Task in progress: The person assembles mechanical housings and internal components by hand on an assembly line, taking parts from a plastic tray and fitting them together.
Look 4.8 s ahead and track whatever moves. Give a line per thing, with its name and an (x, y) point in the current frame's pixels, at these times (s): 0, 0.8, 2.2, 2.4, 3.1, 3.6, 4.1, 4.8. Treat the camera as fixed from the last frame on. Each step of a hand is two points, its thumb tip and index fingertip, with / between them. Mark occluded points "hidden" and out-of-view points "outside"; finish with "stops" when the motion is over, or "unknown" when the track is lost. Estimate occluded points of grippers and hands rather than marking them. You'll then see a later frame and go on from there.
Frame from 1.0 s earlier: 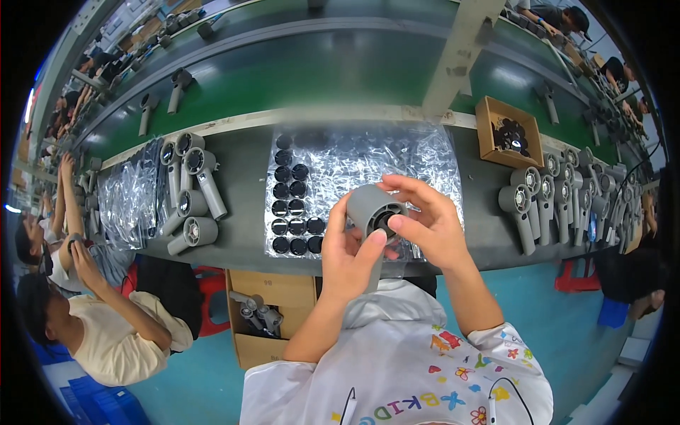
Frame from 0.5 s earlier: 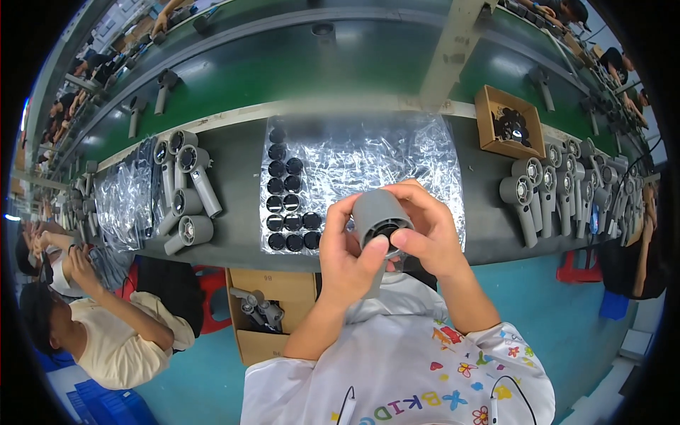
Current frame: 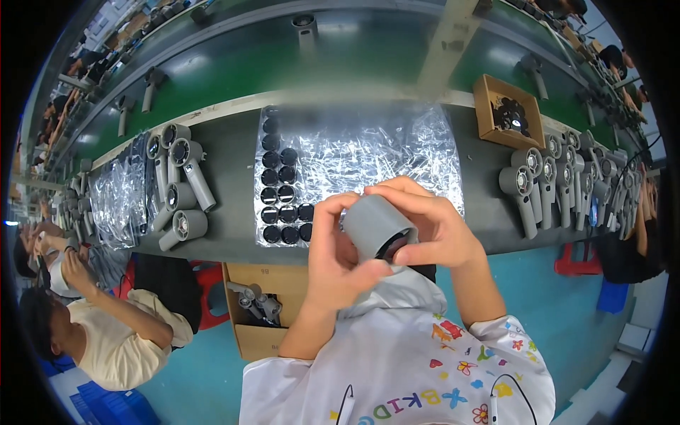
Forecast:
gray handheld fan housing with black cap: (377, 228) (365, 238) (370, 221) (339, 174) (295, 45) (280, 46) stops
gray handheld fan housing with open hub: (306, 34) (306, 34) (306, 34) (306, 34) (306, 34) (236, 43) (364, 196) (388, 235)
left hand: (380, 247)/(354, 193) (335, 200)/(351, 195) (347, 191)/(353, 177) (329, 156)/(330, 133) (299, 32)/(281, 40) (219, 65)/(204, 71) (352, 239)/(351, 205) (392, 271)/(387, 252)
right hand: (396, 258)/(374, 189) (551, 148)/(510, 132) (481, 168)/(451, 160) (493, 193)/(476, 189) (476, 202)/(471, 200) (471, 199)/(466, 199) (476, 203)/(469, 201) (463, 199)/(461, 206)

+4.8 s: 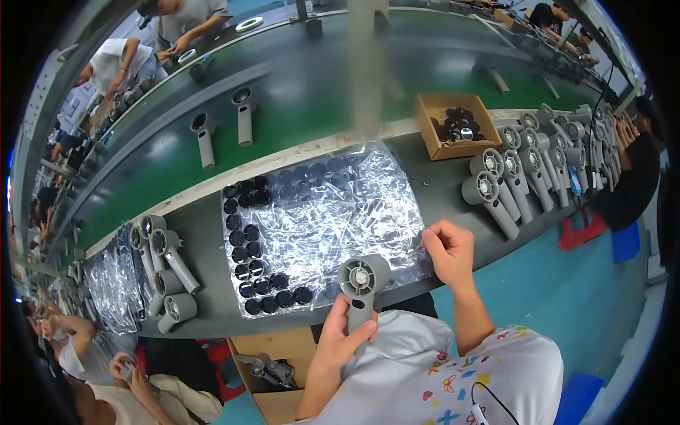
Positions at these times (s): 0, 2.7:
gray handheld fan housing with open hub: (362, 289) (322, 227)
right hand: (427, 232)/(427, 240) (336, 231)/(343, 201)

